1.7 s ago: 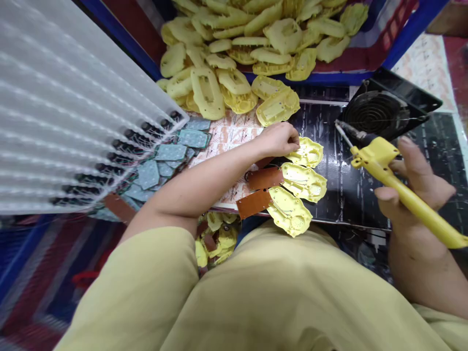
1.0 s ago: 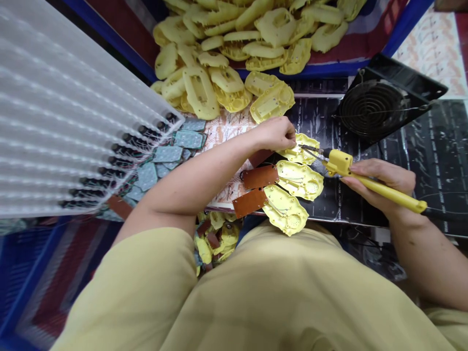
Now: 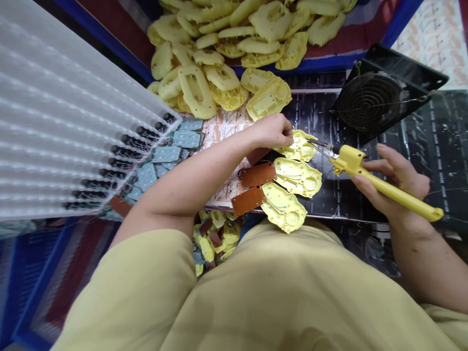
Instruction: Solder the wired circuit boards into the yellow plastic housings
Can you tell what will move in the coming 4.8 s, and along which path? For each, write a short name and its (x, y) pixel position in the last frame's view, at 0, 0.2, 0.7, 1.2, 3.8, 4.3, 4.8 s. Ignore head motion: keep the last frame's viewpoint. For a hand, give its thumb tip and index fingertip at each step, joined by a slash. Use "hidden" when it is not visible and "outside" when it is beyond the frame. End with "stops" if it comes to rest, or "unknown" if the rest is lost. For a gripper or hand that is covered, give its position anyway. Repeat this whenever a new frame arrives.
yellow soldering gun: (369, 176) (364, 183) (353, 186) (354, 186) hidden (381, 183) (374, 178)
bunch of yellow housings with brown circuit boards: (289, 177) (289, 177) (289, 177) (289, 177) (188, 265) hidden hidden
yellow plastic housing: (270, 98) (270, 98) (270, 98) (270, 98) (270, 98) (270, 98) (293, 166)
yellow plastic housing: (257, 80) (257, 80) (257, 80) (257, 80) (257, 80) (257, 80) (283, 132)
left hand: (287, 143)/(289, 144) (286, 143)/(288, 143) (285, 149)/(287, 149) (285, 149)/(287, 149) (156, 266)/(184, 252) (249, 185)/(262, 183) (303, 154)/(295, 128)
right hand: (344, 181)/(370, 148) (343, 180)/(351, 173) (330, 186)/(341, 186) (332, 185)/(345, 189) unknown

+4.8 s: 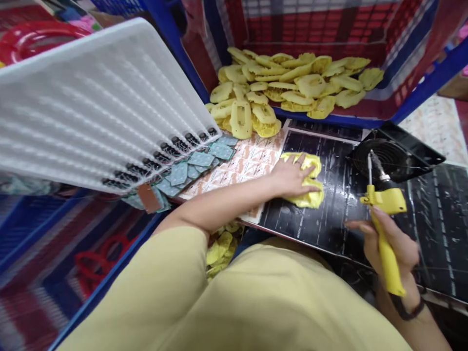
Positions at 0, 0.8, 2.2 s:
yellow soldering gun: (382, 222) (352, 214) (353, 214)
yellow plastic housing: (306, 194) (294, 223) (294, 223)
yellow plastic housing: (303, 164) (297, 188) (297, 188)
yellow plastic housing: hidden (286, 81) (297, 164)
left hand: (317, 186)/(313, 162) (284, 95)/(283, 82) (293, 125)/(308, 116)
right hand: (354, 219)/(355, 209) (330, 211)/(328, 207) (332, 212)/(330, 211)

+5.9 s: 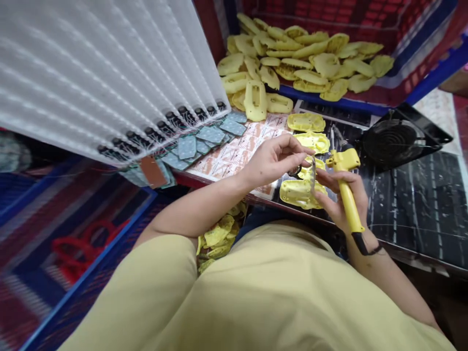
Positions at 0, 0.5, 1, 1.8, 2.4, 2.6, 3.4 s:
yellow soldering gun: (346, 183) (366, 185) (369, 195) (337, 192) (394, 228) (379, 235) hidden
green wired circuit board: (313, 177) (339, 176) (335, 186) (264, 170) stops
left hand: (316, 160)/(298, 162) (328, 189)/(327, 189) (350, 170)/(344, 169) (294, 188)/(299, 191) (291, 188)/(294, 191) stops
right hand: (310, 194)/(326, 179) (332, 185)/(343, 182) (332, 194)/(348, 191) (308, 206)/(316, 193) (333, 224)/(346, 211) (347, 229)/(357, 220) unknown

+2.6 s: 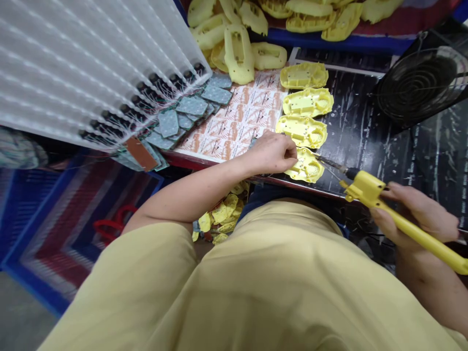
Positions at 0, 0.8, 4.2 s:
yellow soldering gun: (384, 205) hidden (365, 159)
green wired circuit board: (255, 143) (255, 144) (264, 158)
left hand: (287, 160)/(291, 163) (288, 160)/(290, 163) (191, 92)/(206, 90)

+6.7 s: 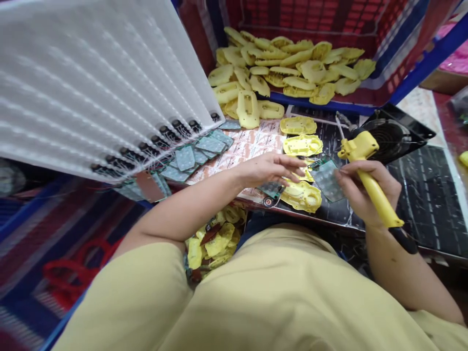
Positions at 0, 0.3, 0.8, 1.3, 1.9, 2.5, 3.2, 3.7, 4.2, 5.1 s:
yellow soldering gun: (366, 168) (375, 171) (372, 183) (359, 188) (346, 163) (361, 183) (366, 205) hidden hidden (370, 211)
green wired circuit board: (328, 180) (339, 186) (336, 196) (325, 196) (260, 163) hidden hidden hidden hidden hidden
left hand: (295, 181)/(304, 171) (306, 189)/(302, 188) (330, 169)/(313, 170) (328, 168)/(319, 174) (295, 140)/(290, 140) (300, 170)/(305, 173) (298, 172)/(300, 175) stops
right hand: (333, 172)/(339, 172) (344, 174)/(351, 174) (344, 186)/(349, 187) (332, 189)/(337, 187) (317, 176)/(325, 165) (335, 191)/(337, 182) (350, 205)/(359, 204) unknown

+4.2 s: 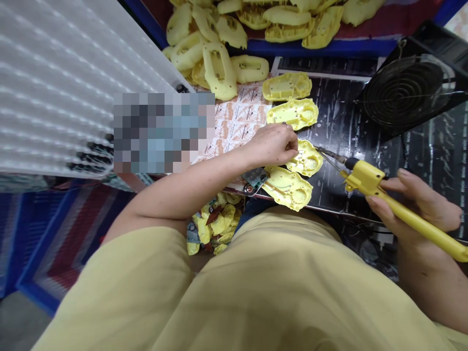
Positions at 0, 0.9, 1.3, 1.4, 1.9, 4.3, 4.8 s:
yellow soldering gun: hidden (371, 202) (364, 202) (363, 200) (377, 199) (367, 204) (372, 169)
yellow plastic housing: (292, 114) (292, 114) (292, 114) (292, 114) (292, 114) (292, 114) (302, 128)
left hand: (289, 152)/(293, 155) (290, 151)/(292, 154) (295, 149)/(294, 158) (298, 150)/(295, 158) (295, 147)/(288, 161) (295, 155)/(290, 162) (298, 128)/(301, 132)

